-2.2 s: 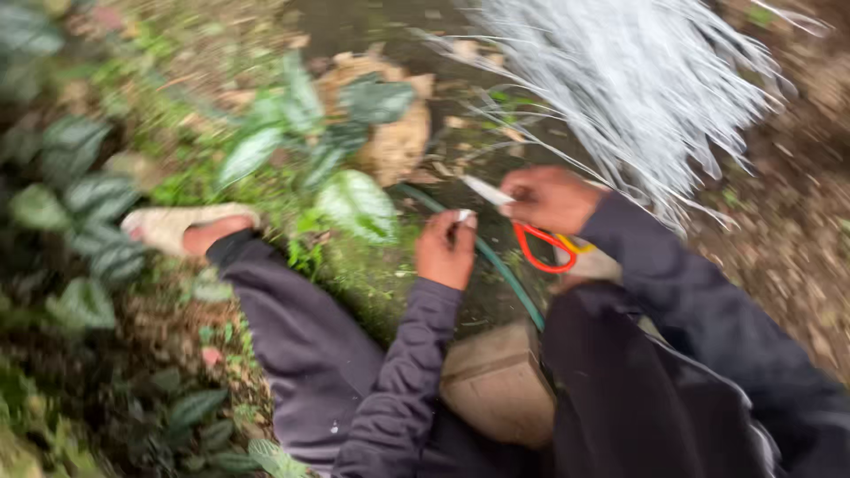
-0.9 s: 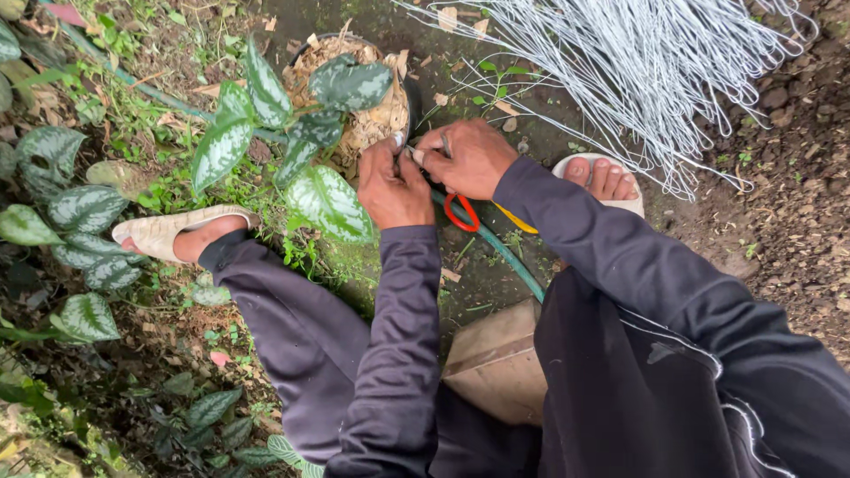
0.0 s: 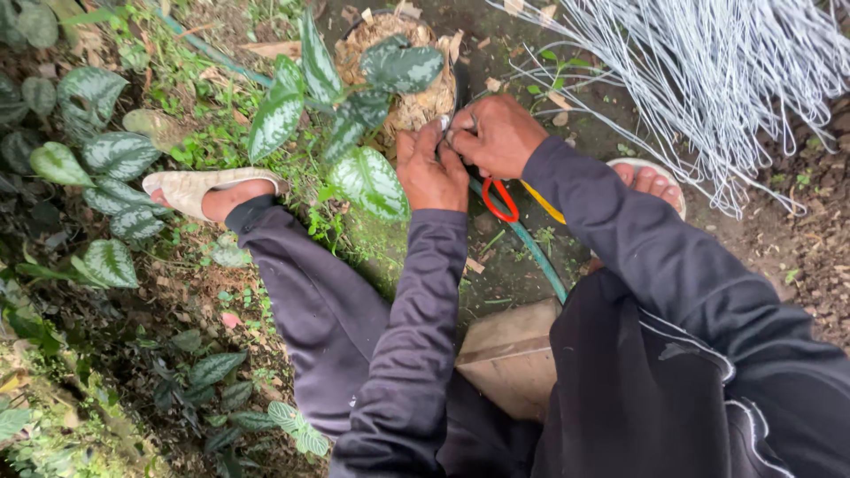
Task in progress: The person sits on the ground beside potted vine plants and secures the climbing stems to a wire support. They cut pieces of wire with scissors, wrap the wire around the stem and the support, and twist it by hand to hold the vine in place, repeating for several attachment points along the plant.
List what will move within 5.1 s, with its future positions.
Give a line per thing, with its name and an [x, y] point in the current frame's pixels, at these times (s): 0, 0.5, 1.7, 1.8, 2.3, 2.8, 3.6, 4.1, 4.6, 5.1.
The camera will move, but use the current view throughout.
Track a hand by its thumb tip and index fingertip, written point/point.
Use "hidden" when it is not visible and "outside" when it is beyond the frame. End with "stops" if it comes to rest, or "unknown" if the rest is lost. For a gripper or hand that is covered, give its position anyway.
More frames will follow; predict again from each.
scissors with red and yellow handles: [507, 189] [530, 219] [569, 202] [569, 203] [540, 194] [525, 179] [502, 189] [538, 200] [528, 168] [565, 201]
potted vine with variegated leaves: [394, 82] [405, 53] [384, 80] [384, 80] [395, 87] [405, 95] [386, 93] [379, 90] [371, 88] [368, 92]
left hand: [440, 144]/[439, 121] [418, 143]/[423, 123] [468, 164]/[454, 139] [468, 128]/[449, 103] [455, 126]/[446, 104] [453, 136]/[445, 119] [446, 148]/[447, 127] [360, 179]/[365, 163] [316, 207]/[300, 184] [436, 98]/[423, 72]
right hand: [457, 136]/[463, 149] [462, 172]/[452, 162] [526, 149]/[558, 130] [533, 150]/[559, 132] [495, 141]/[506, 148] [472, 137]/[474, 136] [447, 138]/[453, 153] [504, 149]/[495, 139] [480, 111]/[482, 117] [534, 155]/[523, 153]

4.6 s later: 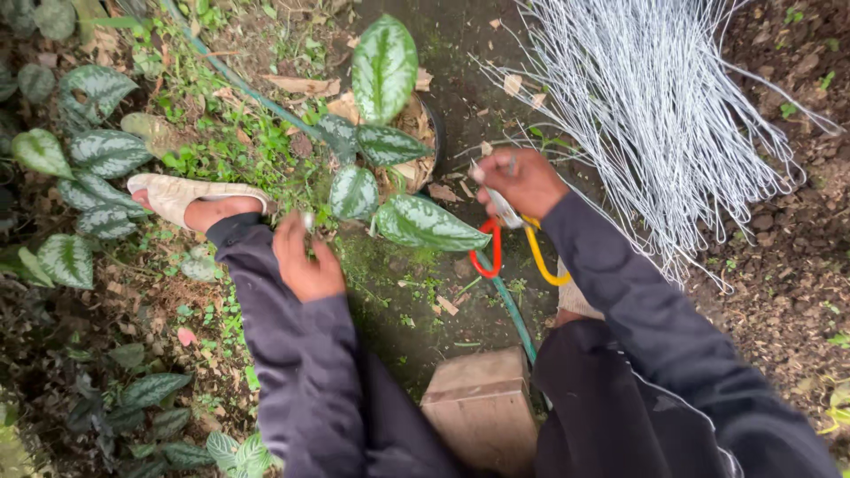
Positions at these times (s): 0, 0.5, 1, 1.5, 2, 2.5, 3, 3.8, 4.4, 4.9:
scissors with red and yellow handles: [511, 228] [540, 262] [520, 254] [510, 252] [504, 257] [510, 259] [566, 283] stops
potted vine with variegated leaves: [382, 139] [379, 142] [411, 152] stops
three-strand wire hanger: hidden hidden hidden hidden hidden hidden hidden [560, 153] [549, 197] [549, 256]
left hand: [315, 235]/[305, 212] [438, 158]/[430, 135] [438, 212]/[437, 188] [440, 204]/[437, 193] [436, 206]/[438, 190] [432, 206]/[436, 190] [452, 240]/[443, 216] [566, 160]/[582, 148] [547, 209]/[543, 200] [542, 270]/[542, 259]
right hand: [474, 174]/[474, 179] [515, 217]/[505, 214] [470, 211]/[465, 212] [460, 209]/[456, 204] [454, 205]/[454, 206] [449, 200]/[443, 206] [617, 252]/[626, 252] [539, 332]/[540, 341] [607, 240]/[608, 199] [589, 263]/[579, 246]

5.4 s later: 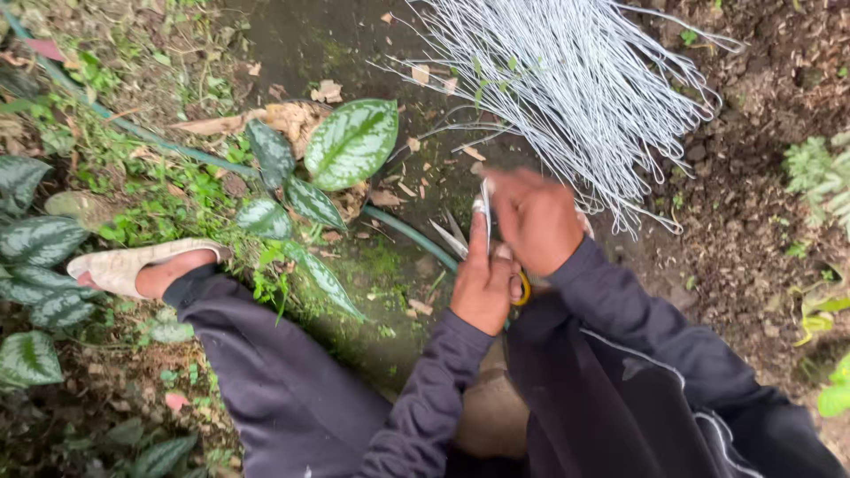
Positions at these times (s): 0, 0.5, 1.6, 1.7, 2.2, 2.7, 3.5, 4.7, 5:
three-strand wire hanger: [487, 226] [500, 228] [501, 209] [506, 199] [469, 225] [489, 226] [501, 233] stops
left hand: [506, 254]/[485, 205] [464, 286]/[466, 291] [467, 248]/[470, 252] [496, 257]/[489, 264] [447, 252]/[451, 254] [462, 257]/[462, 240] [473, 281]/[493, 238] [472, 277]/[495, 247] [476, 282]/[484, 247]
right hand: [500, 190]/[490, 165] [602, 134]/[596, 110] [514, 204]/[513, 209] [512, 209]/[512, 208] [586, 153]/[583, 153] [617, 146]/[614, 150] [579, 106]/[586, 108] [609, 233]/[564, 243] [614, 203]/[575, 223]

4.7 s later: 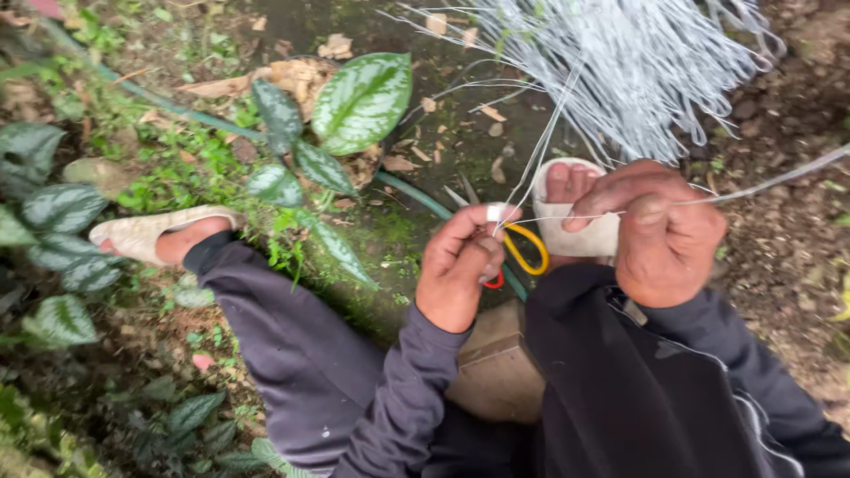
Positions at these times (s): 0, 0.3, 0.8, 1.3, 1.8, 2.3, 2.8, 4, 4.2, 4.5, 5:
three-strand wire hanger: [521, 199] [516, 197] [515, 202] [516, 203] [507, 251] [299, 165] [795, 135] hidden hidden [698, 245] [640, 219]
left hand: [487, 246]/[512, 214] [491, 252]/[500, 215] [488, 247]/[491, 210] [490, 250]/[492, 209] [474, 302]/[486, 259] [323, 213]/[325, 205] [322, 135]/[286, 100] [384, 165]/[369, 160] [382, 167]/[366, 155] [365, 171]/[358, 166] [371, 158]/[363, 170]
right hand: [642, 200]/[589, 211] [648, 166]/[601, 189] [646, 151]/[597, 174] [632, 150]/[602, 157] [567, 53]/[561, 12] [496, 252]/[492, 252] [416, 174]/[411, 166] [393, 147]/[389, 143] [399, 155]/[398, 147] [398, 172]/[397, 163] [387, 170]/[379, 163]

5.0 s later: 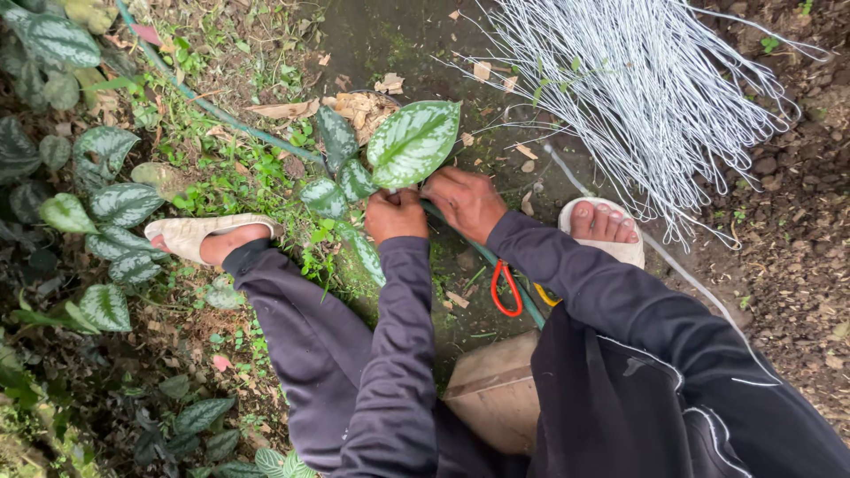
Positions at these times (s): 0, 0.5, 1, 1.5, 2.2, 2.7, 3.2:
three-strand wire hanger: [664, 259] [667, 257] [571, 217] [487, 183] [449, 233] [445, 242] hidden
left hand: [411, 184]/[402, 194] [400, 185]/[387, 185] [428, 190]/[396, 190] [426, 200]/[403, 186] [420, 191]/[408, 181] [426, 214]/[401, 186] [454, 238]/[455, 228]
right hand: [429, 194]/[422, 186] [436, 205]/[427, 195] [415, 183]/[415, 178] [411, 174]/[409, 171] [401, 199]/[393, 188] [441, 216]/[419, 172] [599, 287]/[547, 341]

